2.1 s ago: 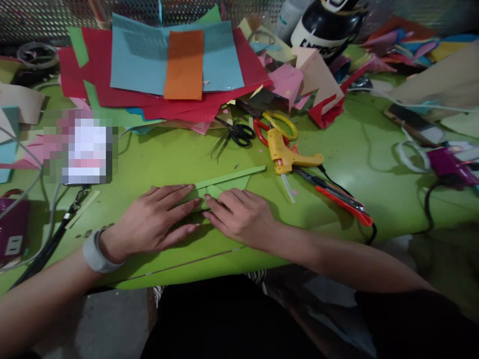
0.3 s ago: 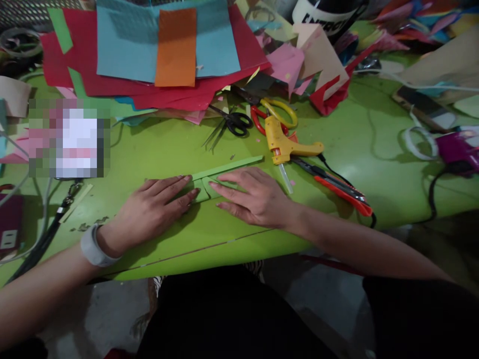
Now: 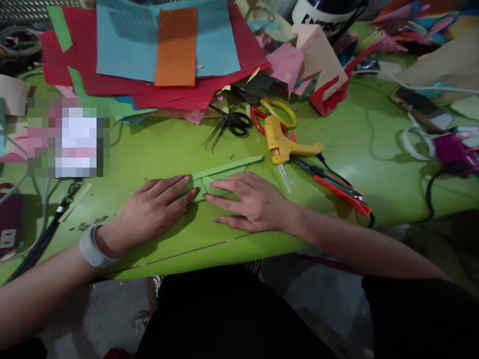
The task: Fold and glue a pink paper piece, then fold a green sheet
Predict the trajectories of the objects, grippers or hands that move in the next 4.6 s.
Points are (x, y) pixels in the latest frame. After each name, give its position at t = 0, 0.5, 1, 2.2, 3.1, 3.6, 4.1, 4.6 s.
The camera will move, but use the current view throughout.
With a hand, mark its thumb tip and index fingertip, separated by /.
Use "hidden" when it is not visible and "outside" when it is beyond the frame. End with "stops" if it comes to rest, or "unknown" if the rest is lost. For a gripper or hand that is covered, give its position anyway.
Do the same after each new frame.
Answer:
left hand: (184, 209)/(198, 193) (179, 210)/(198, 197) (180, 209)/(196, 199) (183, 211)/(196, 200) (180, 212)/(196, 203) (180, 213)/(194, 205) (185, 215)/(196, 206) (187, 219)/(195, 208)
right hand: (218, 221)/(207, 198) (215, 225)/(206, 198) (216, 224)/(206, 198) (215, 226)/(203, 200) (213, 227)/(203, 200) (214, 227)/(204, 200) (218, 210)/(205, 191) (212, 231)/(200, 201)

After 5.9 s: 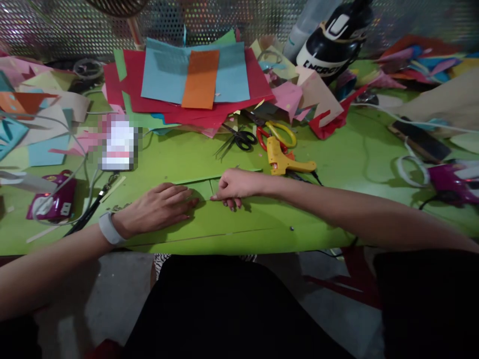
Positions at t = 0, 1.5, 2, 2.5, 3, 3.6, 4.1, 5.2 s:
folded green paper: (208, 188) (209, 189) (210, 190) (206, 177) (205, 188) (204, 187) (204, 188) (210, 188)
left hand: (189, 218)/(198, 202) (196, 203)/(179, 217) (188, 195)/(173, 210) (180, 174)/(175, 191) (196, 190)/(206, 184) (194, 185)/(204, 177) (199, 187)/(205, 175) (208, 192)/(210, 188)
right hand: (205, 206)/(225, 205) (210, 206)/(228, 206) (225, 175)/(232, 178) (226, 169)/(225, 170) (222, 170)/(212, 171) (223, 191)/(216, 193) (223, 194)/(214, 194) (222, 187)/(223, 186)

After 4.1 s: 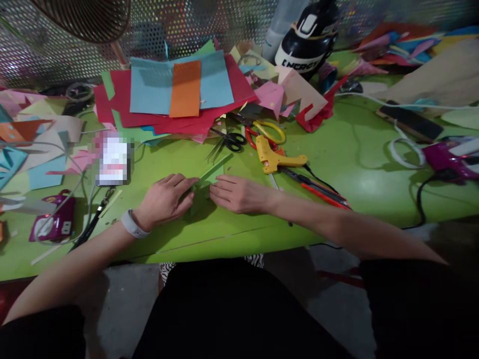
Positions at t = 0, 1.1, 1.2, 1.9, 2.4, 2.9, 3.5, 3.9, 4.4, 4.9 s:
folded green paper: (199, 194) (205, 193) (205, 193) (205, 191) stops
left hand: (193, 193)/(198, 181) (203, 198)/(205, 193) (202, 197)/(206, 193) (200, 196)/(204, 186) (195, 202)/(207, 195) (208, 214)/(211, 192) (209, 218)/(209, 192) stops
right hand: (218, 198)/(210, 199) (216, 191)/(217, 190) (215, 191)/(217, 189) (216, 184)/(219, 187) (217, 183)/(219, 187) (218, 184)/(220, 188) (219, 184)/(220, 188) (219, 182)/(220, 187) (216, 202)/(215, 184) (215, 206)/(217, 186)

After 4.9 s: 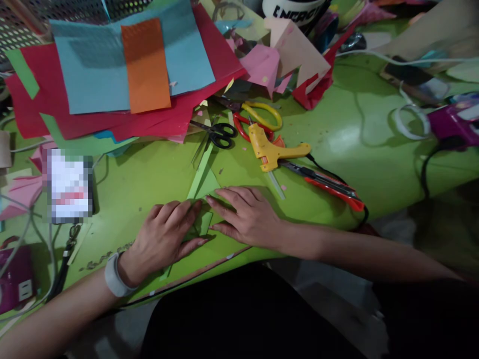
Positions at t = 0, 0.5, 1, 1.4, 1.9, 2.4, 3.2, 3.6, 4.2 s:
left hand: (206, 240)/(200, 206) (208, 242)/(200, 205) (208, 239)/(202, 207) (207, 237)/(201, 206) (207, 236)/(201, 206) (207, 239)/(200, 206) (206, 207)/(191, 198) (200, 206)/(189, 192) (192, 207)/(188, 195)
right hand: (211, 227)/(208, 200) (211, 226)/(209, 199) (220, 215)/(214, 200) (202, 205)/(215, 209) (203, 212)/(222, 210) (206, 207)/(227, 207) (208, 208)/(225, 212) stops

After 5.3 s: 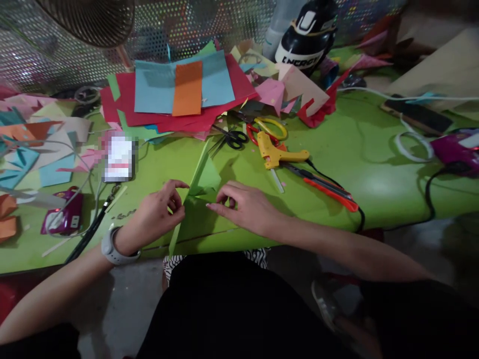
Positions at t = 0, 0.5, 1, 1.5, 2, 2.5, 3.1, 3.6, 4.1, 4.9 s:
folded green paper: (195, 198) (193, 190) (203, 191) (200, 190) (202, 191) (208, 186) stops
left hand: (182, 208)/(188, 189) (186, 203)/(190, 182) (193, 208)/(200, 198) (189, 204)/(197, 195) (191, 203)/(196, 195) (197, 205)/(202, 192) (205, 207)/(205, 191) (212, 203)/(206, 191) (204, 203)/(209, 190) (204, 204)/(210, 189)
right hand: (207, 205)/(218, 203) (198, 192)/(201, 182) (206, 191)/(206, 182) (208, 188)/(196, 186) (209, 189)/(198, 192) (215, 182)/(214, 179) (219, 181)/(209, 184) (217, 185)/(218, 176) (215, 187)/(216, 183) (223, 189)/(216, 190)

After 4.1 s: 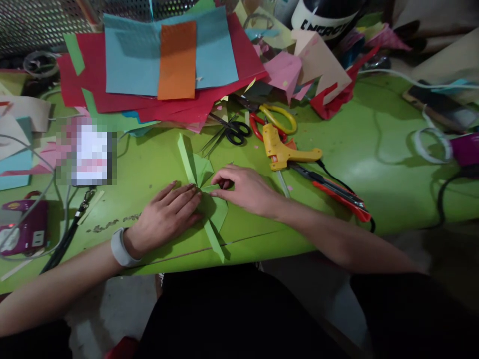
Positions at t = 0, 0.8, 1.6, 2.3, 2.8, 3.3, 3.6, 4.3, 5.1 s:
left hand: (198, 214)/(203, 198) (198, 214)/(205, 197) (201, 211)/(210, 189) (201, 210)/(209, 189) (206, 218)/(211, 191) stops
right hand: (210, 193)/(212, 187) (220, 197)/(211, 197) (224, 191)/(215, 189) (224, 196)/(222, 196) (230, 191)/(222, 190) (218, 190)/(228, 194) (220, 197)/(219, 189) (216, 195)/(220, 189) (226, 193)/(222, 198)

